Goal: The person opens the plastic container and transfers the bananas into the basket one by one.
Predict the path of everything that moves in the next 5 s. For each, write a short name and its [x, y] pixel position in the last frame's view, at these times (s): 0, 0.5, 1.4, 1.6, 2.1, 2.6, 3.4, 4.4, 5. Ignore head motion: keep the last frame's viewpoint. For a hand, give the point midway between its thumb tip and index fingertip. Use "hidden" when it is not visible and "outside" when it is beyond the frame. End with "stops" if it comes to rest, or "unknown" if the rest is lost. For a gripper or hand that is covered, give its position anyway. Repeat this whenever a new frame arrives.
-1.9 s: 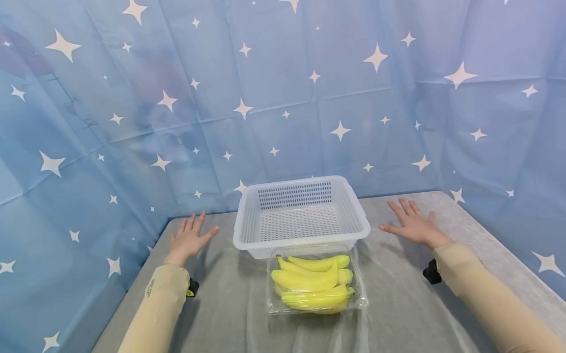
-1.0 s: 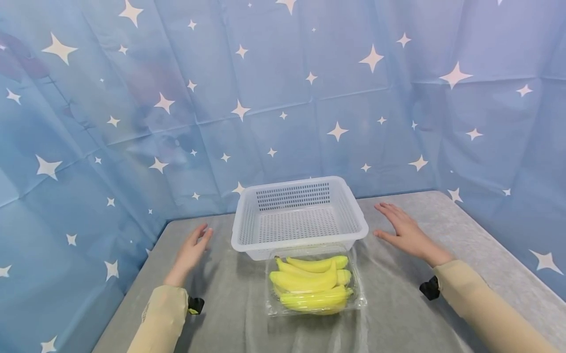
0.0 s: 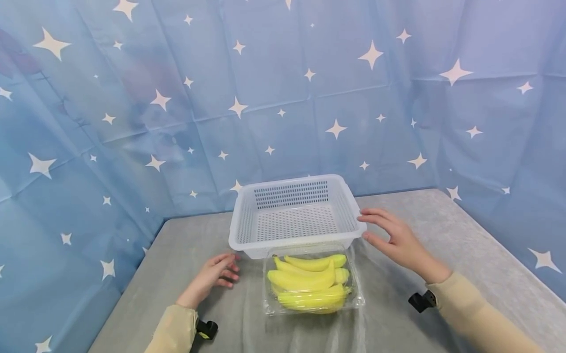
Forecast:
left hand: [243, 257] [265, 262] [271, 268] [272, 270] [272, 271] [272, 269] [270, 261] [273, 269] [271, 270]
right hand: [369, 229] [329, 273] [307, 296] stops

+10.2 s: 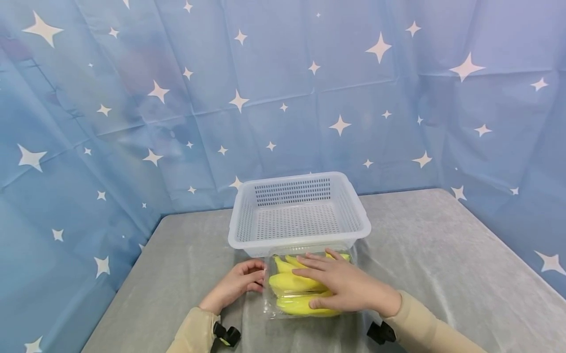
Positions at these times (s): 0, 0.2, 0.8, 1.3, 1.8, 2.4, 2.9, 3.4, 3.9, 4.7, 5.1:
clear plastic clamshell container: [313, 284] [313, 284] [313, 284] [313, 285] [313, 285] [313, 285] [314, 287] [315, 292] [315, 296] [311, 300] [309, 302]
yellow banana: [302, 283] [302, 283] [302, 283] [302, 283] [302, 283] [302, 283] [306, 284] [307, 288] [307, 292] [306, 299] [305, 301]
left hand: [273, 273] [274, 273] [274, 273] [274, 272] [273, 278] [276, 294] [274, 296] [271, 298] [268, 297] [265, 300] [263, 298]
right hand: [307, 288] [309, 291] [316, 292] [323, 284] [332, 276] [340, 269] [343, 268] [345, 265] [348, 257] [352, 244] [354, 243]

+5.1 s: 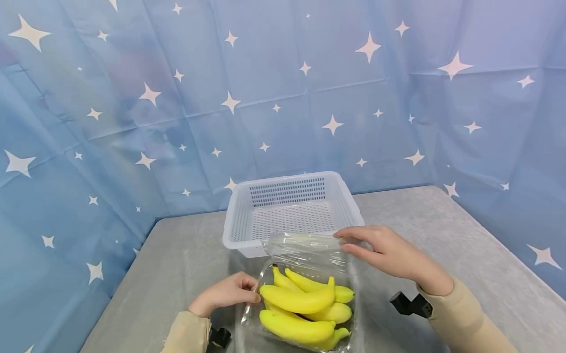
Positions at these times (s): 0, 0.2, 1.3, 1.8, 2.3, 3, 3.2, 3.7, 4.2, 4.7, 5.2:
yellow banana: [299, 301] [298, 305] [294, 312] [290, 314] [281, 320] [271, 316] [268, 314] [263, 312] [262, 314] [263, 313] [260, 308]
left hand: [259, 299] [258, 299] [258, 294] [258, 290] [258, 284] [258, 278] [258, 276] [257, 272] [255, 275] [243, 285] [244, 274]
right hand: [347, 242] [349, 240] [359, 238] [363, 243] [370, 252] [376, 262] [380, 270] [387, 280] [380, 273] [379, 264] [385, 271]

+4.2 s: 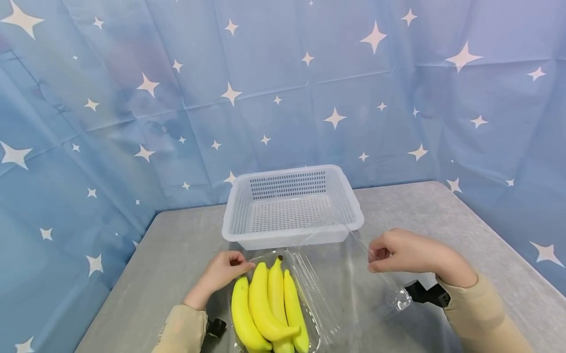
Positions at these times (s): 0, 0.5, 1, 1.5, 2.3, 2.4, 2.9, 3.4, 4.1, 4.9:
yellow banana: [262, 309] [262, 308] [259, 303] [253, 298] [253, 298] [253, 298] [253, 296] [255, 291] stops
left hand: [255, 270] [243, 279] [244, 269] [245, 263] [244, 263] [245, 262] [244, 261] [245, 258] [247, 256] [238, 264]
right hand: [381, 270] [380, 262] [385, 269] [391, 280] [388, 291] [388, 291] [384, 291] [381, 289] [376, 291] [376, 291]

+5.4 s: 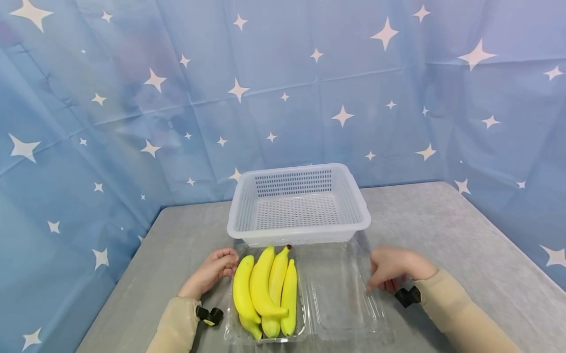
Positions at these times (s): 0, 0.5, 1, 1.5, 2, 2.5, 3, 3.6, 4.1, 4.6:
right hand: [382, 289] [383, 275] [369, 280] [346, 279] [320, 277] [291, 282] [277, 286] [269, 291] stops

